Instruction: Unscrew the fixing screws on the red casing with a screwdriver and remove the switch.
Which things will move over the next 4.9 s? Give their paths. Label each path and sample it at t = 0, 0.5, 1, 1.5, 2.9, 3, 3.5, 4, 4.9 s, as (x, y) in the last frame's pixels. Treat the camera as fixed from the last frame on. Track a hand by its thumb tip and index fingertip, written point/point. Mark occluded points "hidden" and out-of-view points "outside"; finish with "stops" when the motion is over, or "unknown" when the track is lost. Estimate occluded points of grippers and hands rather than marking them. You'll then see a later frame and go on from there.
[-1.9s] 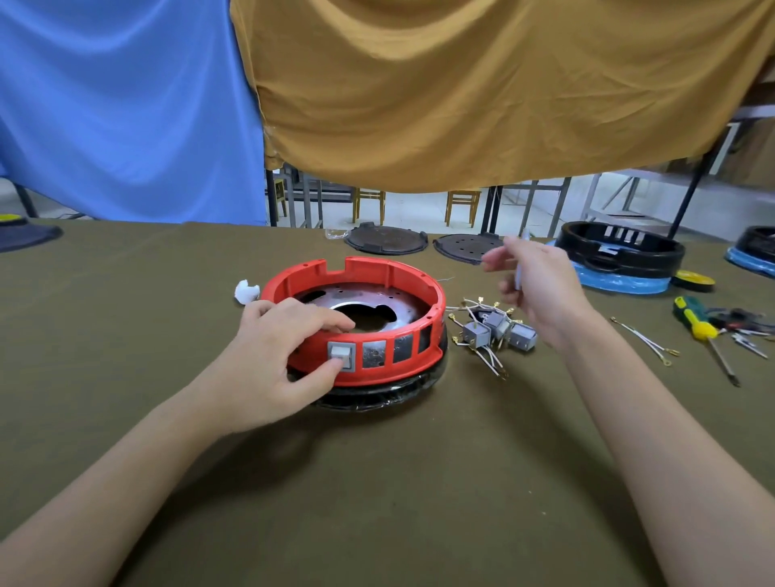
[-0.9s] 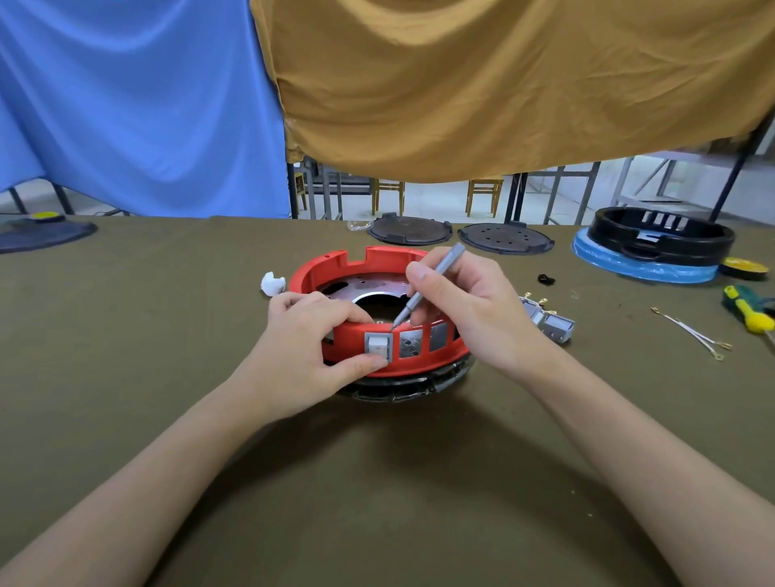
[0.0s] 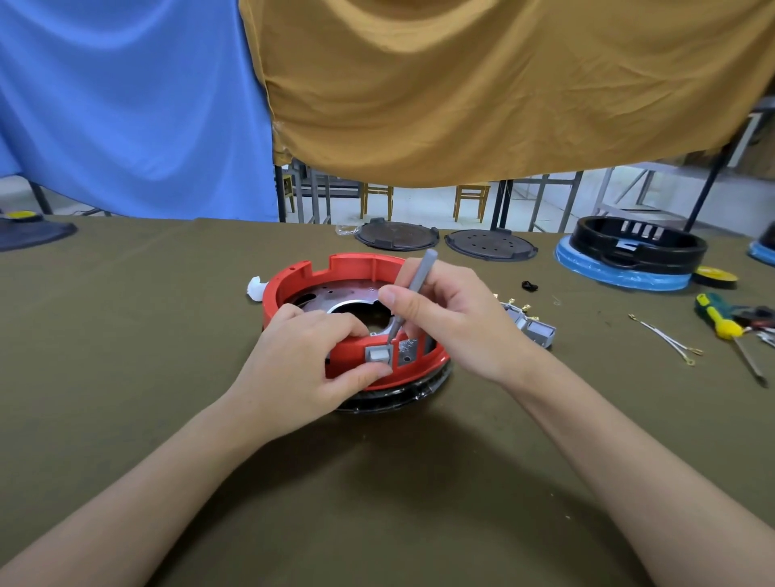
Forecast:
gray metal pry tool: (411, 297) (399, 288) (369, 302) (368, 314) (383, 303) (374, 310) (366, 309) (366, 316) (356, 319)
left hand: (392, 362)/(372, 347) (393, 364)/(368, 349) (393, 364)/(374, 347) (395, 369)/(376, 348) (393, 366)/(357, 358) (393, 367)/(366, 351) (396, 367)/(376, 349) (397, 368)/(379, 343) (400, 372)/(384, 346)
right hand: (382, 288)/(398, 311) (375, 265)/(388, 300) (342, 284)/(360, 316) (343, 304)/(354, 332) (357, 295)/(369, 324) (348, 300)/(363, 328) (344, 293)/(363, 327) (343, 302)/(363, 333) (333, 304)/(360, 338)

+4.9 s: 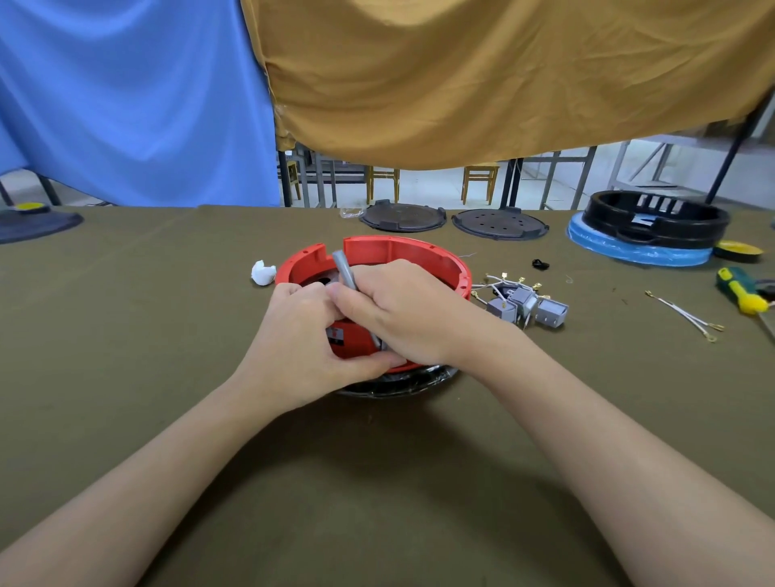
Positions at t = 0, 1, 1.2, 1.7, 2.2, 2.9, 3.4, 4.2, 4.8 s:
gray metal pry tool: (358, 299) (434, 289) (425, 290) (434, 279) (434, 282) (413, 300) (435, 292) (418, 268) (382, 290)
left hand: (404, 352)/(388, 325) (396, 360)/(388, 332) (399, 360)/(387, 332) (368, 354)/(392, 330) (369, 352)/(392, 327) (370, 352)/(391, 330) (375, 349)/(392, 316) (379, 346)/(389, 309) (383, 347)/(369, 329)
right hand: (335, 283)/(363, 318) (409, 299)/(416, 309) (400, 294)/(413, 309) (414, 282)/(417, 300) (409, 293)/(412, 306) (387, 287)/(406, 310) (415, 268)/(430, 291) (405, 234)/(416, 272) (345, 249)/(373, 268)

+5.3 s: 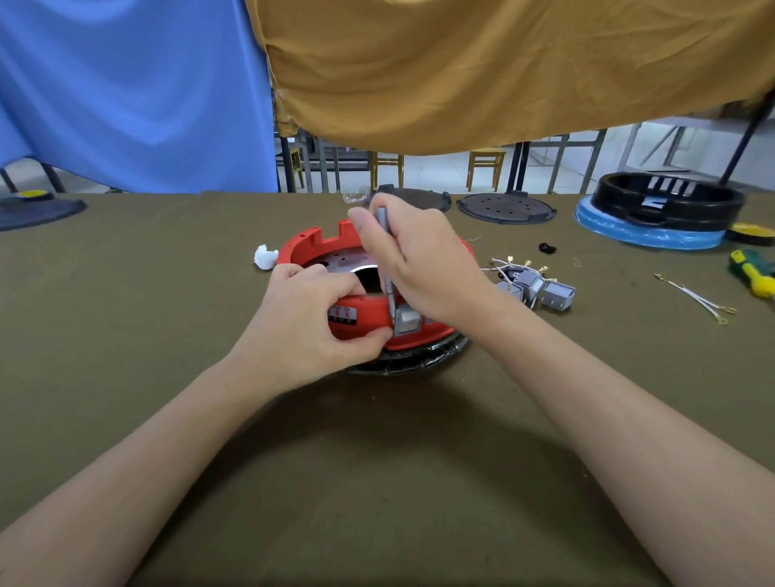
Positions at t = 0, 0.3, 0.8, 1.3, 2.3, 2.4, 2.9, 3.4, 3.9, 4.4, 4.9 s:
red round casing with metal chassis: (377, 295) (374, 295) (375, 296) (374, 296) (293, 305) (296, 308) (290, 306) (288, 307) (288, 306) (288, 307) (281, 308)
gray metal pry tool: (389, 266) (388, 280) (389, 279) (397, 278) (436, 299) (434, 299) (409, 308) (409, 303) (407, 306) (401, 321) (398, 301)
gray square switch: (408, 321) (406, 321) (410, 323) (410, 321) (398, 277) stops
left hand: (394, 328)/(368, 318) (391, 326)/(370, 312) (393, 331)/(367, 321) (383, 323)/(367, 317) (380, 292)/(375, 261) (387, 285)/(379, 267) (393, 280)/(396, 284) (389, 280)/(385, 281) (386, 278)/(381, 284) (391, 279)/(392, 268) (385, 279)/(388, 290)
right hand: (355, 211)/(383, 246) (354, 232)/(381, 253) (354, 225)/(385, 256) (363, 218)/(392, 261) (426, 276)/(421, 304) (424, 282)/(413, 298) (396, 307)/(399, 307) (422, 331)/(424, 329) (404, 310)/(416, 339) (386, 346)/(408, 302) (392, 312)/(398, 315)

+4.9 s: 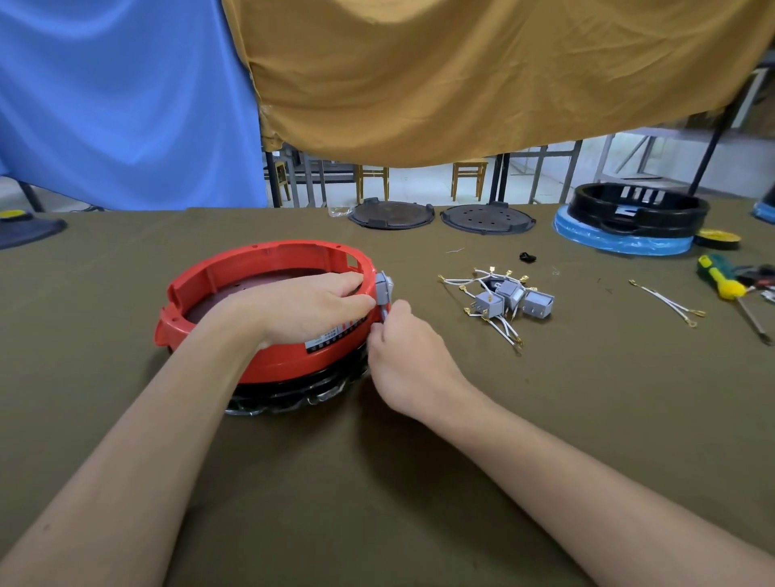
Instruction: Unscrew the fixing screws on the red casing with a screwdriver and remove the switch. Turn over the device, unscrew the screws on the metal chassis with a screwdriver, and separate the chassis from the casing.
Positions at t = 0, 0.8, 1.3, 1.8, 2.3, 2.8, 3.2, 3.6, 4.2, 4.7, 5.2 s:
red round casing with metal chassis: (269, 324) (270, 324) (276, 323) (280, 325) (283, 322) (286, 315) (288, 316) (336, 317) (353, 287) (358, 219) (363, 194)
gray metal pry tool: (385, 315) (399, 310) (408, 306) (412, 250) (515, 225) (529, 253) (497, 231) (477, 251) (505, 229) (541, 212) (547, 199)
gray square switch: (384, 288) (386, 286) (388, 286) (392, 288) (473, 250) hidden hidden hidden hidden hidden hidden
left hand: (372, 293)/(375, 304) (375, 295)/(379, 299) (376, 294)/(380, 296) (381, 304)/(386, 303) (377, 301)/(351, 311) (386, 289)/(357, 302) (356, 297)/(356, 305) (378, 259)/(380, 282) (261, 275)/(271, 284) (265, 237)/(254, 181) (197, 192)/(253, 207)
right hand: (379, 325)/(385, 328) (384, 326)/(389, 323) (407, 304)/(421, 319) (379, 301)/(404, 288) (467, 251)/(493, 247) (511, 308)/(522, 289) (475, 260)/(490, 266) (431, 265)/(465, 282) (443, 250)/(485, 259) (463, 240)/(513, 238) (457, 246)/(501, 204)

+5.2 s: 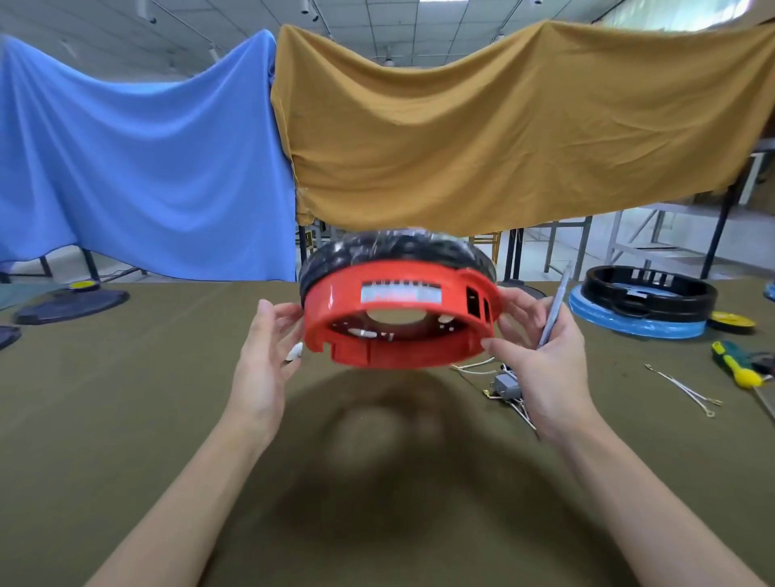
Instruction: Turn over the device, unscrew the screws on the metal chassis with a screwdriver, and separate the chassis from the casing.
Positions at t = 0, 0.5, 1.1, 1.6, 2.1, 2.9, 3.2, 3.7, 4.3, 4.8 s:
red round casing with metal chassis: (400, 299) (398, 341) (396, 326) (407, 335) (384, 366) (413, 413) (415, 411) (463, 444) (461, 436) (458, 443)
gray metal pry tool: (555, 309) (558, 308) (552, 315) (550, 317) (515, 310) (518, 336) (523, 339) (577, 360) (623, 439) (623, 439)
green and yellow screwdriver: (746, 376) (746, 376) (746, 376) (746, 376) (746, 376) (746, 376) (746, 376) (746, 376) (746, 376) (736, 350)
left hand: (270, 298)/(307, 304) (300, 309)/(306, 312) (311, 362)/(297, 301) (311, 351)/(327, 296) (292, 371)/(310, 356) (320, 399)/(343, 385) (329, 396)/(346, 370) (361, 429)/(378, 419) (369, 395)/(383, 397) (377, 388)/(396, 393)
right hand: (479, 342)/(516, 312) (514, 303)/(518, 326) (490, 350)/(533, 338) (504, 346)/(533, 346) (491, 314)/(502, 351) (507, 373)/(520, 365) (512, 374)/(520, 367) (549, 376)/(572, 397) (639, 381)/(643, 397) (714, 369)/(720, 354)

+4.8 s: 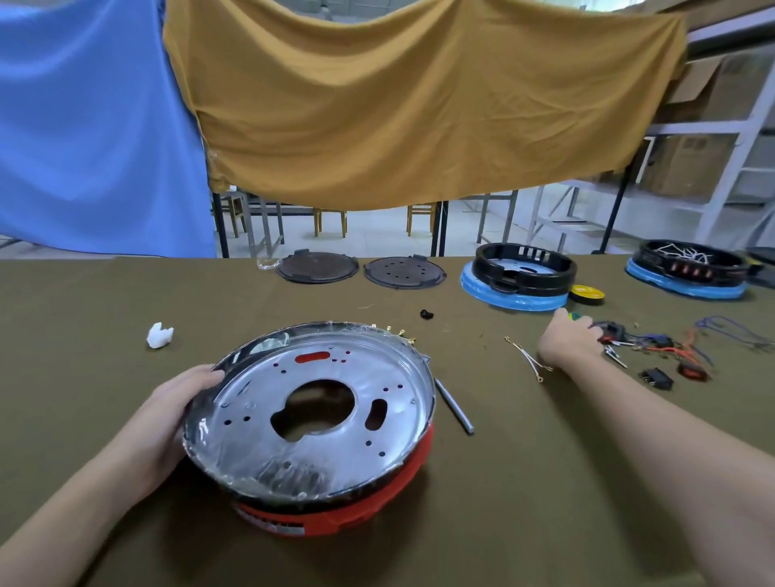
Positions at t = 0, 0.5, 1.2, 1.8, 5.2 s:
red round casing with metal chassis: (311, 421) (310, 421) (316, 420) (319, 418) (279, 408)
green and yellow screwdriver: (574, 320) (550, 330) (466, 334) (458, 329) (354, 285)
white wires with brass terminals: (528, 357) (526, 357) (444, 353) (432, 355) (432, 355)
left hand: (226, 375)/(250, 377) (225, 368)/(250, 373) (224, 368)/(244, 378) (227, 371)/(244, 377) (183, 353)/(211, 342)
right hand: (556, 337)/(564, 323) (527, 333)/(538, 330) (444, 340)/(457, 341) (442, 295)/(442, 317) (333, 221)/(343, 220)

